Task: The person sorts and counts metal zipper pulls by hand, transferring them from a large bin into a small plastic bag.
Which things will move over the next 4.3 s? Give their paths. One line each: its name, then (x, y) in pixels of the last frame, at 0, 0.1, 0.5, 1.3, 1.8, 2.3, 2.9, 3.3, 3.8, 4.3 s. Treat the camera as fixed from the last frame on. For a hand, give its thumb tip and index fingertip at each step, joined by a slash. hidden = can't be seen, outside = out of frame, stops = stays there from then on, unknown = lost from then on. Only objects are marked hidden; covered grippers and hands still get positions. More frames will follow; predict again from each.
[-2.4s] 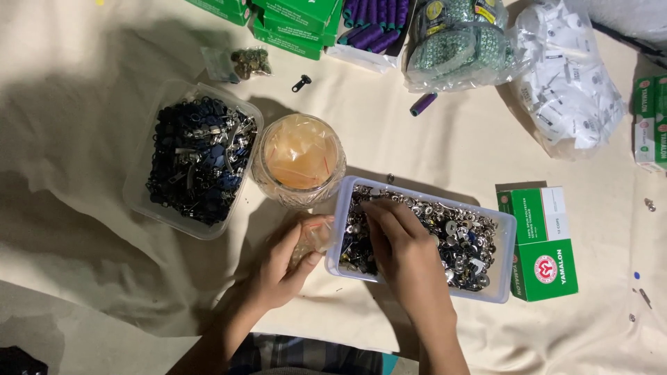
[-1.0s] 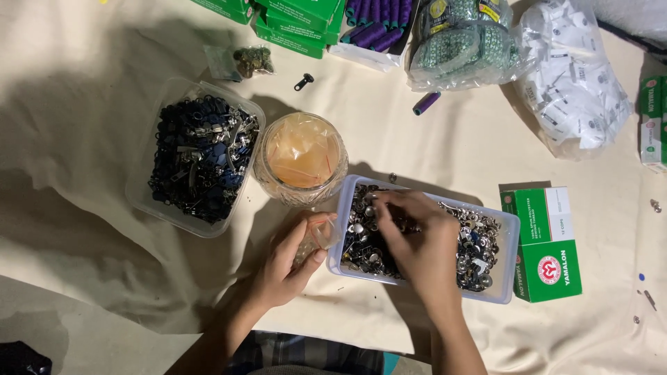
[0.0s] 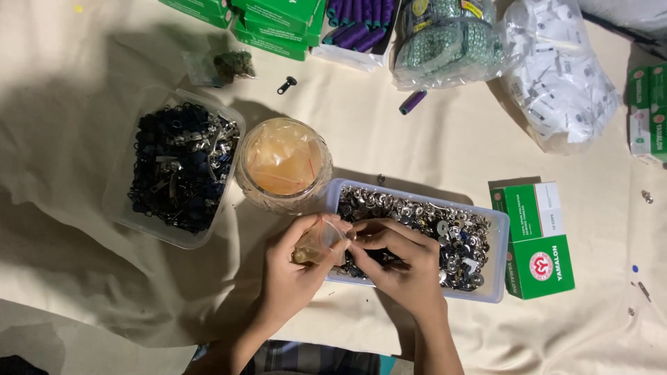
small clear plastic bag: (318, 242) (322, 243) (318, 241) (329, 245) (297, 243) (301, 244) (300, 242) (301, 246) stops
left hand: (346, 243)/(341, 226) (349, 248)/(344, 222) (344, 244)/(338, 220) (352, 252)/(341, 222) (307, 246)/(312, 229) (304, 252)/(314, 228) (312, 248)/(312, 225) (318, 249)/(314, 226) stops
right hand: (349, 244)/(359, 250) (350, 243)/(358, 247) (347, 244)/(353, 235) (364, 250)/(355, 232) (420, 238)/(424, 219) (369, 239)/(370, 221) (382, 225)/(374, 206) (356, 219)/(353, 203) (352, 215)/(337, 190) (342, 215)/(339, 205)

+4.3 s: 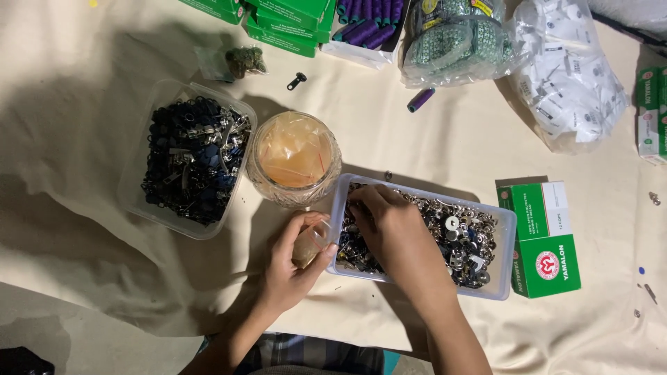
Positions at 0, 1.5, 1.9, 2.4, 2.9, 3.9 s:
small clear plastic bag: (312, 241) (343, 234) (343, 234) (349, 236) (359, 238) (356, 239)
left hand: (331, 244)/(326, 222) (362, 230)/(356, 209) (359, 231)/(359, 205) (358, 226)/(364, 205) (361, 223)/(365, 211) (359, 226)/(366, 211)
right hand: (351, 210)/(348, 200) (373, 227)/(366, 204) (372, 226)/(368, 206) (373, 226)/(365, 207) (384, 225)/(370, 204) (380, 227)/(372, 204)

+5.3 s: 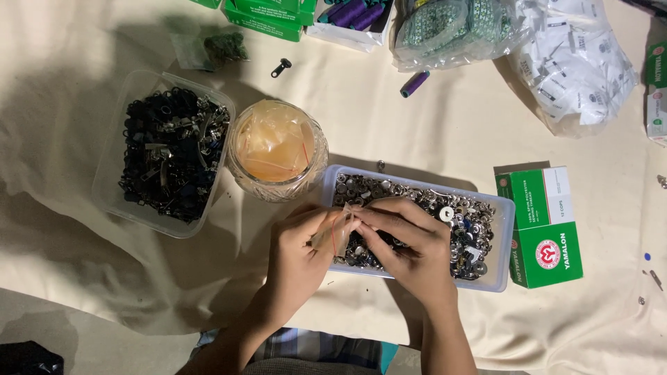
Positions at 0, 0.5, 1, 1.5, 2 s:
small clear plastic bag: (333, 232) (334, 242) (314, 239) (292, 241) (293, 239)
small silver metal fastener: (353, 215) (376, 226) hidden hidden hidden
left hand: (357, 223)/(350, 221) (369, 252)/(355, 218) (351, 247)/(333, 218) (308, 252)/(306, 216) (310, 240)/(308, 220)
right hand: (359, 226)/(356, 212) (383, 227)/(383, 219) (382, 220)/(368, 203) (350, 219)/(345, 192) (357, 223)/(352, 211)

